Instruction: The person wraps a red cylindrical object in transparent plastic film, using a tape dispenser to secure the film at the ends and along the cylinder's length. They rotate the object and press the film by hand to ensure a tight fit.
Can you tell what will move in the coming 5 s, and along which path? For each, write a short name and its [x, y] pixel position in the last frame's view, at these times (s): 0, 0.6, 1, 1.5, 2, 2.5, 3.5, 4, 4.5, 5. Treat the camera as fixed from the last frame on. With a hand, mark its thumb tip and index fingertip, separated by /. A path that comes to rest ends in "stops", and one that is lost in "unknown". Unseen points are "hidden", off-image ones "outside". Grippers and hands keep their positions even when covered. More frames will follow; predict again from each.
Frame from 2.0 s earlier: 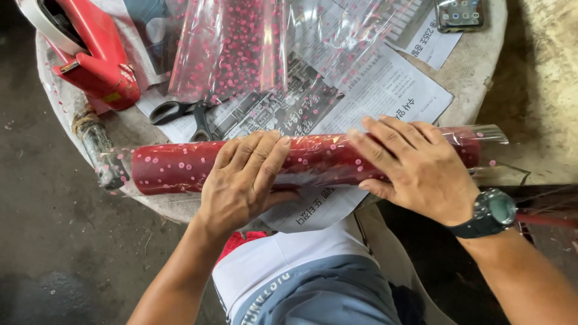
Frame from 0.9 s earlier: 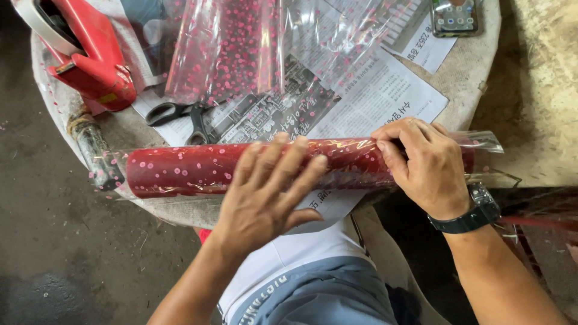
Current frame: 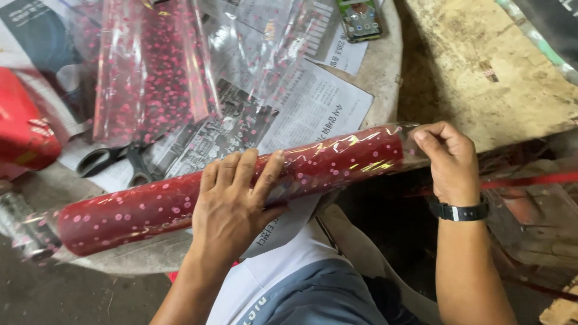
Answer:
red cylinder wrapped in pink-dotted clear film: [239, 190] [248, 185] [250, 183] [253, 182] [255, 181] [263, 182] [261, 185] [255, 190] [262, 189] [268, 186]
left hand: [285, 210]/[279, 156] [287, 210]/[273, 152] [280, 211]/[255, 153] [278, 211]/[249, 149] [279, 209]/[250, 148] [99, 165]/[28, 125] outside outside [291, 203]/[307, 204] [280, 176]/[284, 167]
right hand: [419, 132]/[416, 134] [306, 168]/[308, 136] [310, 154]/[308, 139] [311, 202]/[299, 138] [314, 196]/[307, 138] [305, 201]/[305, 144] [306, 203]/[309, 147] [305, 211]/[306, 153] [312, 203]/[312, 148] [305, 203]/[313, 147]

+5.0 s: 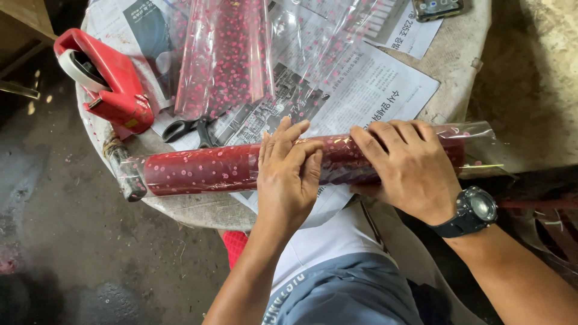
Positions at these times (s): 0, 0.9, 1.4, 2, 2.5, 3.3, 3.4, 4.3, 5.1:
red cylinder wrapped in pink-dotted clear film: [305, 162] [303, 164] [303, 164] [297, 165] [304, 170] [295, 166] [295, 165] [265, 170] [283, 166]
left hand: [317, 154]/[323, 147] [328, 139]/[314, 136] [306, 115]/[304, 112] [342, 170]/[322, 132] [286, 214]/[270, 132] [226, 220]/[179, 184] [228, 219]/[181, 183] [155, 199]/[155, 205] [90, 101]/[86, 111]
right hand: [340, 184]/[355, 129] [345, 181]/[351, 131] [347, 187]/[356, 134] [344, 189]/[353, 134] [355, 190]/[350, 139] [383, 164]/[365, 113] [379, 167]/[368, 105] [244, 201]/[203, 179] [240, 205]/[201, 185]

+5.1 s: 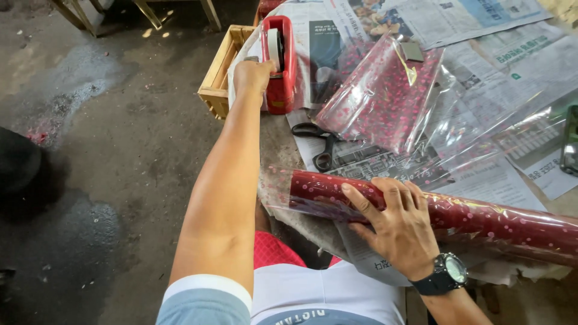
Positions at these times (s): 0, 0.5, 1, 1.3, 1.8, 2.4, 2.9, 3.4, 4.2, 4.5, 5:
red cylinder wrapped in pink-dotted clear film: [433, 215] [423, 211] [415, 209] [417, 210] [417, 209] [416, 209] [442, 222] [435, 218] [414, 204] [416, 194] [414, 199]
left hand: [273, 67]/[267, 73] [275, 88]/[275, 98] [295, 169]/[295, 173] [303, 183]/[315, 194] [313, 180]/[308, 181] [302, 157]/[299, 154] [336, 174]/[320, 157] [317, 226]/[338, 170] [309, 108]/[293, 104] [274, 48]/[254, 67] [273, 54]/[275, 71]
right hand: [353, 221]/[348, 187] [352, 219]/[348, 185] [354, 220]/[352, 186] [356, 222]/[353, 186] [359, 220]/[353, 186] [357, 221]/[353, 190] [359, 228]/[358, 194] [484, 259]/[522, 186] [524, 266]/[548, 213] [537, 250]/[559, 206] [534, 258]/[561, 211]

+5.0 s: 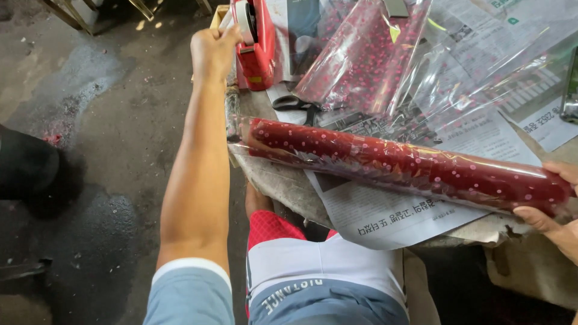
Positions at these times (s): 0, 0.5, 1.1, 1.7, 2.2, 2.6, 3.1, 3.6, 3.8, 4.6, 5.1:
red cylinder wrapped in pink-dotted clear film: [397, 165] [400, 165] [413, 168] [446, 172] [419, 165] [415, 162] [411, 165] [403, 163] [402, 162] [403, 166] [394, 161]
left hand: [237, 28]/[241, 45] [246, 73]/[242, 83] [455, 145]/[466, 144] [573, 204]/outside [532, 201]/[553, 184] [527, 200]/[553, 181] [541, 195]/[550, 178] [549, 191]/[566, 171] [571, 172]/[571, 171] [577, 160]/[568, 163] [552, 157]/[548, 158]
right hand: [518, 214]/[545, 164] [554, 193]/[552, 164] outside outside [537, 204]/[569, 173] [541, 197]/[567, 175] [534, 196]/[569, 173] [528, 197]/[565, 172] [528, 197]/[564, 171] outside outside

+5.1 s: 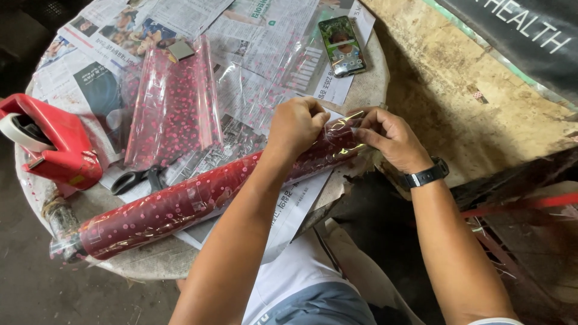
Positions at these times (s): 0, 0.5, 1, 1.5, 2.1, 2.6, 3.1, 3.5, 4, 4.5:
red cylinder wrapped in pink-dotted clear film: [226, 187] [222, 190] [222, 192] [216, 194] [231, 189] [218, 215] outside outside outside [208, 314]
left hand: [326, 118]/[327, 118] [325, 122]/[321, 115] [196, 194]/[193, 149] [114, 235]/[115, 196] [81, 300]/[88, 282] [206, 306]/[206, 267] outside outside/[103, 307] outside/[208, 299] outside/[174, 311]
right hand: [349, 129]/[356, 130] [359, 133]/[365, 113] [322, 180]/[315, 130] [269, 209]/[226, 161] [252, 214]/[226, 163] [240, 231]/[200, 199] outside outside/[106, 320] [275, 317]/[275, 308] outside/[236, 301]

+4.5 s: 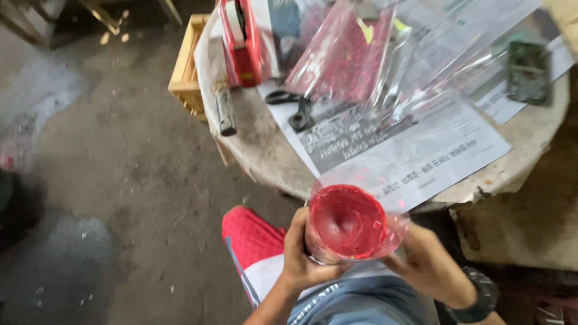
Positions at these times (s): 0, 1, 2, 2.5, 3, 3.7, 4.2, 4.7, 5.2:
red cylinder wrapped in pink-dotted clear film: [343, 230] [288, 243] [319, 190] [317, 195] [318, 196] [322, 199] [318, 205] [328, 216] [327, 219]
left hand: [348, 265]/[319, 211] [288, 235]/[276, 226] [321, 179]/[313, 169] [320, 180]/[319, 126] [305, 154]/[298, 156] [316, 196]/[310, 193] [320, 207]/[319, 182] [323, 220]/[325, 198] [329, 227]/[335, 197]
right hand: [372, 258]/[367, 233] [294, 270]/[296, 176] [317, 215]/[326, 143] [311, 235]/[329, 196] [313, 228]/[320, 198] [318, 225]/[328, 195] [330, 229]/[329, 203] [357, 193]/[337, 193] [367, 181]/[343, 199]

